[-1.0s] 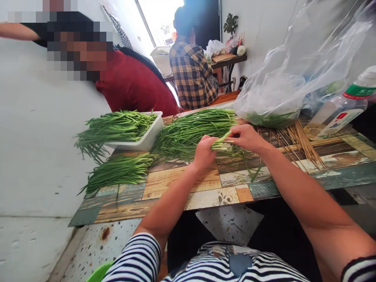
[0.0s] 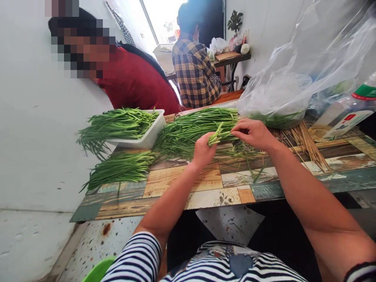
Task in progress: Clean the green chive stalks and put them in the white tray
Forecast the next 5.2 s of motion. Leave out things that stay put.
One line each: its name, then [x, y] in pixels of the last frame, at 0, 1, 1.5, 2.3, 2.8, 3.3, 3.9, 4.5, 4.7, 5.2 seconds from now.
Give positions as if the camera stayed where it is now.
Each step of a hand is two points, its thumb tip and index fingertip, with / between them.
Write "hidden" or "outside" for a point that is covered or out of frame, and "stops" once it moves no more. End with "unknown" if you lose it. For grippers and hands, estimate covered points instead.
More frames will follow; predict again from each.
bunch of green chive stalks: [214, 139] [216, 139] [214, 137] [212, 138] [212, 137] [210, 136] [220, 144] [218, 139] stops
left hand: [218, 139]/[220, 137] [219, 141]/[219, 146] [219, 140]/[219, 147] [219, 139]/[219, 145] [219, 138]/[219, 141] [217, 136]/[216, 137] [220, 145]/[225, 145] [221, 141]/[222, 140] stops
right hand: [231, 133]/[230, 135] [224, 134]/[233, 142] [223, 141]/[224, 143] [237, 122]/[246, 135] [237, 138]/[238, 138] [238, 138]/[237, 140] [227, 142]/[231, 146] [238, 143]/[237, 144] [235, 141]/[234, 144] [231, 132]/[236, 139]

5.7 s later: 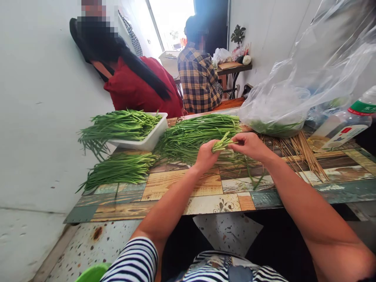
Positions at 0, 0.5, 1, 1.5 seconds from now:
right hand: [228, 146]/[229, 147] [242, 130]/[246, 140] [238, 128]/[238, 136] [239, 127]/[240, 138]

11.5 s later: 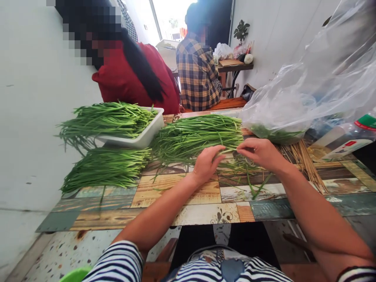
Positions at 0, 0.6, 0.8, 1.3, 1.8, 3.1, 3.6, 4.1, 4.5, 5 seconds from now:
small bunch of green chive stalks: [222, 152] [224, 157] [219, 158] [218, 159] [212, 155] [222, 161] [223, 160] [221, 162] stops
left hand: [224, 155]/[225, 148] [223, 156]/[228, 155] [222, 154]/[225, 153] [222, 153]/[225, 153] [214, 148]/[218, 147] [217, 159]/[224, 154] stops
right hand: [239, 151]/[237, 153] [228, 155]/[226, 158] [243, 138]/[243, 144] [242, 137]/[243, 146] [235, 141]/[231, 140] [228, 157]/[227, 158] unknown

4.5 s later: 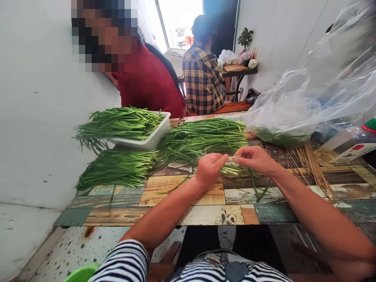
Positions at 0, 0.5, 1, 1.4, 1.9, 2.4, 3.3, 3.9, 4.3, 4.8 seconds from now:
small bunch of green chive stalks: [227, 166] [228, 166] [229, 170] [225, 161] [131, 145] [220, 159] [223, 159] [218, 155] [212, 150] [219, 155]
left hand: [221, 162]/[228, 156] [223, 162]/[229, 158] [226, 164]/[231, 160] [221, 159]/[226, 151] [111, 123]/[149, 132] [218, 155]/[226, 147] [228, 158]/[230, 160] [223, 152]/[224, 157] [218, 147]/[220, 148] [227, 152]/[230, 148]
right hand: [234, 161]/[234, 162] [232, 157]/[232, 161] [233, 155]/[248, 163] [241, 147]/[240, 146] [244, 145]/[245, 146] [244, 151]/[244, 153] [244, 157]/[253, 159] [243, 156]/[249, 159] [246, 155]/[248, 155] [253, 149]/[253, 150]

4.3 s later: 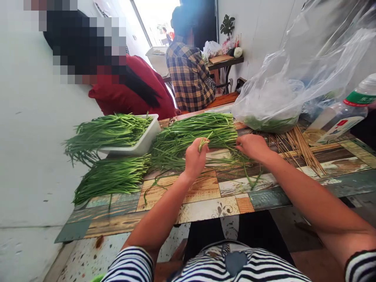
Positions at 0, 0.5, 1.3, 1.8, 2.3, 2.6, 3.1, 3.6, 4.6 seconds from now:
small bunch of green chive stalks: [201, 146] [208, 150] [213, 150] [211, 150] [200, 141] [213, 147] stops
left hand: [207, 142]/[209, 142] [215, 145]/[218, 141] [222, 150]/[218, 161] [221, 147]/[218, 158] [208, 138]/[210, 139] [219, 147]/[219, 150] [218, 145]/[218, 154] [219, 149]/[217, 157] [218, 147]/[218, 151]
right hand: [237, 146]/[239, 146] [238, 139]/[240, 139] [224, 150]/[223, 152] [234, 129]/[242, 142] [231, 155]/[232, 156] [228, 148]/[231, 151] [225, 141]/[225, 144] [220, 151]/[225, 155] [233, 135]/[240, 139]

